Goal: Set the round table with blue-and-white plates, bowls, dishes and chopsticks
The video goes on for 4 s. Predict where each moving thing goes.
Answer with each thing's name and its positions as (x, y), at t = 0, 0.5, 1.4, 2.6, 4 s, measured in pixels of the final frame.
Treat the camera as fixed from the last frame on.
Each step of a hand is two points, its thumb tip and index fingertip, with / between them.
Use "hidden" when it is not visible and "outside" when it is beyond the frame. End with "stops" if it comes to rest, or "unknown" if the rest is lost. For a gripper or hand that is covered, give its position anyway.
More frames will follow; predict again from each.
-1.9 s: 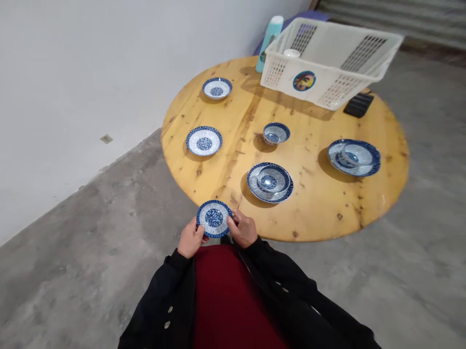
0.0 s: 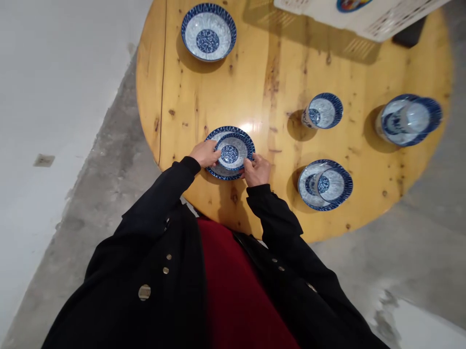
small blue-and-white dish: (231, 152) (221, 150) (219, 150) (221, 148) (224, 147)
left hand: (219, 152)/(218, 156) (212, 135)/(213, 141) (215, 138)/(217, 144) (216, 141)/(218, 145) (200, 126)/(203, 129)
right hand: (244, 159)/(243, 155) (244, 160)/(242, 165) (234, 169)/(234, 171) (233, 166)/(233, 169) (296, 122)/(298, 116)

